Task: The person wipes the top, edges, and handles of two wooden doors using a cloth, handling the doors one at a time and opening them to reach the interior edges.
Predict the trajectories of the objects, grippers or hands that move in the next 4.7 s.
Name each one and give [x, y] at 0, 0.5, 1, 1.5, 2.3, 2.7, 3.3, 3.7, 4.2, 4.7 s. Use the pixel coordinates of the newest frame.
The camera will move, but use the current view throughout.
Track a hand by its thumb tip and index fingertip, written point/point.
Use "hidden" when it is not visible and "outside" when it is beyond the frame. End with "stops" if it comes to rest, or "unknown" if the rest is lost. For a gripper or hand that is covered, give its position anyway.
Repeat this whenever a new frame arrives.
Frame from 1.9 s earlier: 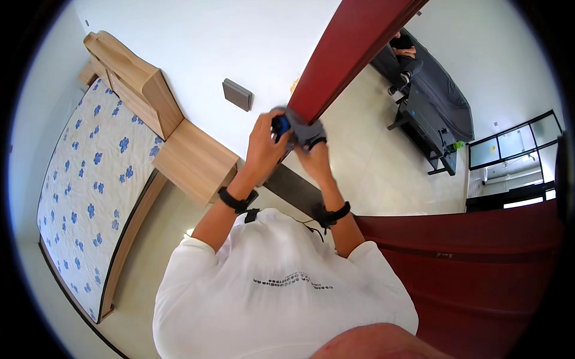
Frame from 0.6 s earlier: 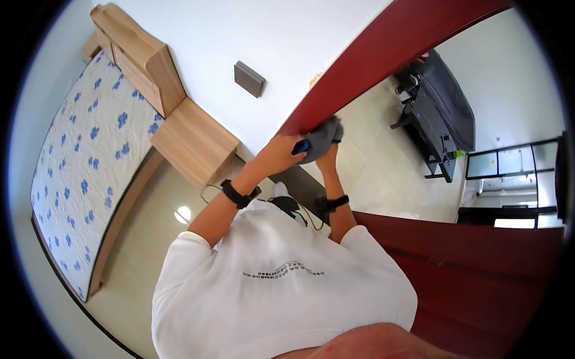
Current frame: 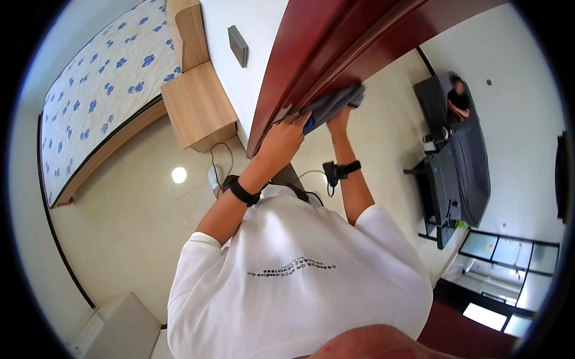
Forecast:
gray and blue cleaning cloth: [331, 105] [340, 65] [323, 90] [331, 91] [318, 95] [355, 44] [342, 56] [341, 50] [351, 50] [315, 89]
left hand: [302, 127]/[310, 108] [296, 132]/[292, 111] [320, 127]/[319, 129] [315, 101]/[319, 102] [339, 78]/[303, 83] [364, 22]/outside [345, 65]/[352, 47] [358, 68]/[358, 56] [352, 64]/[370, 43] [329, 111]/[330, 95]
right hand: [325, 96]/[341, 84] [299, 97]/[304, 76] [323, 107]/[320, 100] [337, 102]/[334, 91] [329, 108]/[318, 96] [344, 78]/[336, 68] [339, 94]/[335, 90] [330, 90]/[327, 85] [350, 73]/[350, 77] [317, 103]/[316, 100]

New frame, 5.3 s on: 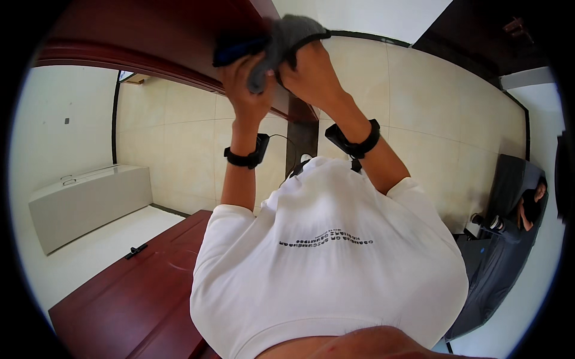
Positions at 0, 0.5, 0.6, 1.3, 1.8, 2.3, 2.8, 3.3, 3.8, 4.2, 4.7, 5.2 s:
gray and blue cleaning cloth: [277, 47] [275, 82] [254, 73] [253, 73] [263, 81] [279, 54] [282, 75] [260, 77] [265, 89] [253, 65] [260, 72] [244, 100]
left hand: [270, 68]/[262, 54] [273, 91]/[252, 74] [255, 75]/[213, 57] [231, 65]/[183, 71] [232, 76]/[211, 84] [279, 62]/[267, 46] [274, 78]/[265, 73] [248, 74]/[228, 75] [259, 95]/[246, 92] [243, 84]/[214, 81] [253, 84]/[255, 75] [258, 133]/[249, 124]
right hand: [285, 60]/[281, 36] [295, 86]/[302, 82] [290, 84]/[295, 82] [288, 83]/[291, 72] [295, 88]/[291, 72] [282, 76]/[283, 49] [303, 76]/[303, 58] [274, 79]/[281, 57] [274, 85]/[276, 70] [249, 69]/[251, 40] [236, 70]/[226, 59] [243, 90]/[225, 81]

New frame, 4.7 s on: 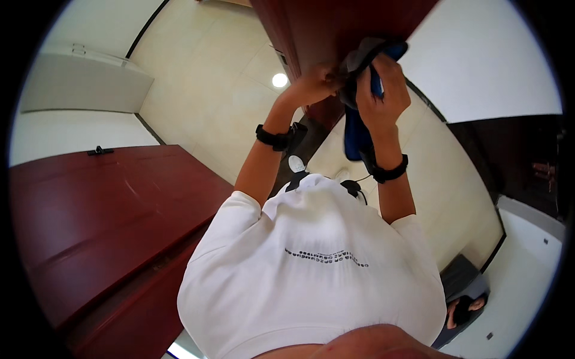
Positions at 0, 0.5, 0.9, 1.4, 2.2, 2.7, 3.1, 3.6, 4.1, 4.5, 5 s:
gray and blue cleaning cloth: [361, 81] [314, 85] [247, 146] [222, 176] [158, 257] [164, 247] [149, 260] [146, 260] [187, 234] [169, 249] [187, 227]
left hand: [340, 82]/[344, 75] [308, 122]/[306, 110] [273, 143]/[267, 119] [216, 193]/[210, 195] [194, 248]/[183, 265] [185, 246]/[183, 262] [169, 251]/[169, 269] [169, 256]/[167, 278] [200, 237]/[198, 249] [188, 255]/[191, 271] [193, 242]/[199, 253]
right hand: [354, 68]/[360, 55] [314, 75]/[306, 57] [263, 143]/[260, 142] [230, 179]/[236, 180] [141, 261]/[143, 259] [162, 258]/[157, 246] [162, 269]/[139, 266] [159, 265]/[147, 259] [189, 236]/[181, 230] [172, 256]/[164, 243] [188, 227]/[177, 219]

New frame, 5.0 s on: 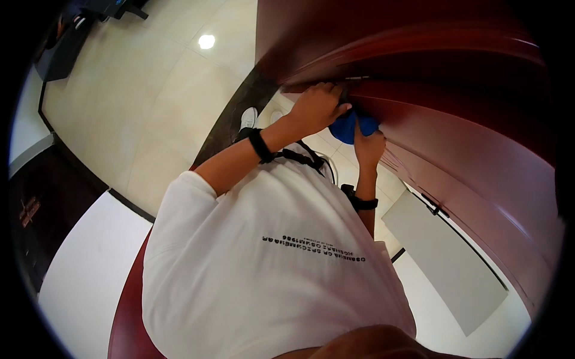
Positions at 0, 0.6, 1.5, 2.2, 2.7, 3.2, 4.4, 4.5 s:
gray and blue cleaning cloth: [352, 124] [355, 118] [371, 120] [344, 78] [345, 66] [360, 71] [375, 68] [371, 66]
left hand: [345, 108]/[340, 84] [352, 119]/[354, 75] [354, 125]/[357, 76] [322, 70]/[321, 45] [339, 48]/[338, 34] [365, 50]/[400, 25] [350, 59]/[382, 42] [349, 59]/[375, 40]
right hand: [354, 118]/[369, 127] [352, 114]/[357, 119] [365, 121]/[369, 116] [328, 99]/[342, 79] [339, 69]/[340, 61] [328, 82]/[329, 72] [345, 67]/[363, 49] [342, 68]/[359, 49]

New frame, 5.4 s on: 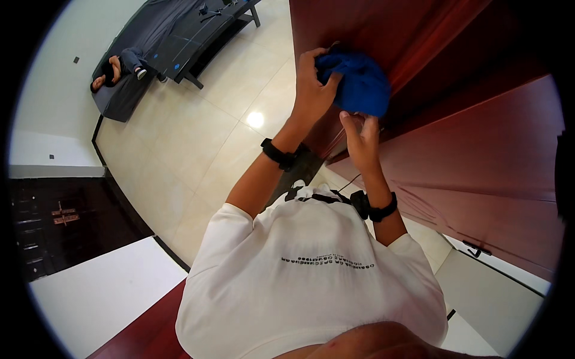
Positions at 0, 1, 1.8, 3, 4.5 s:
gray and blue cleaning cloth: [358, 83] [337, 90] [318, 76] [311, 49] [383, 117]
left hand: [334, 70]/[322, 52] [316, 79]/[310, 70] [298, 61]/[290, 56] [290, 20]/[305, 22] [380, 114]/[373, 90]
right hand: [344, 113]/[352, 98] [329, 111]/[339, 95] [319, 102]/[330, 78] [319, 106]/[326, 75] [354, 153]/[383, 128]

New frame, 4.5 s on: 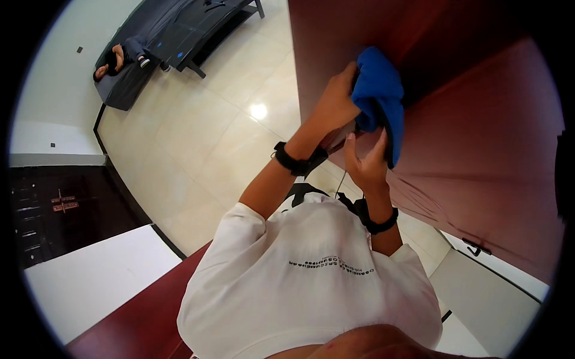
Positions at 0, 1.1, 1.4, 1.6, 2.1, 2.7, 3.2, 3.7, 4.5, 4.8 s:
gray and blue cleaning cloth: [378, 97] [388, 159] [313, 188] [283, 241] [250, 293] [214, 314] [180, 347] [206, 315] [206, 319] [211, 314]
left hand: [375, 93]/[368, 70] [378, 196]/[373, 190] [327, 215]/[316, 213] [296, 251]/[283, 250] [269, 312]/[241, 309] [224, 323]/[214, 322] [204, 353]/outside [225, 318]/[203, 328] [218, 328]/[211, 337] [217, 323]/[215, 330]
right hand: [349, 133]/[378, 108] [365, 164]/[371, 146] [313, 205]/[305, 191] [297, 244]/[280, 231] [237, 282]/[232, 278] [217, 315]/[198, 314] [186, 339]/[160, 332] [209, 317]/[191, 313] [197, 313]/[182, 303] [200, 309]/[186, 298]

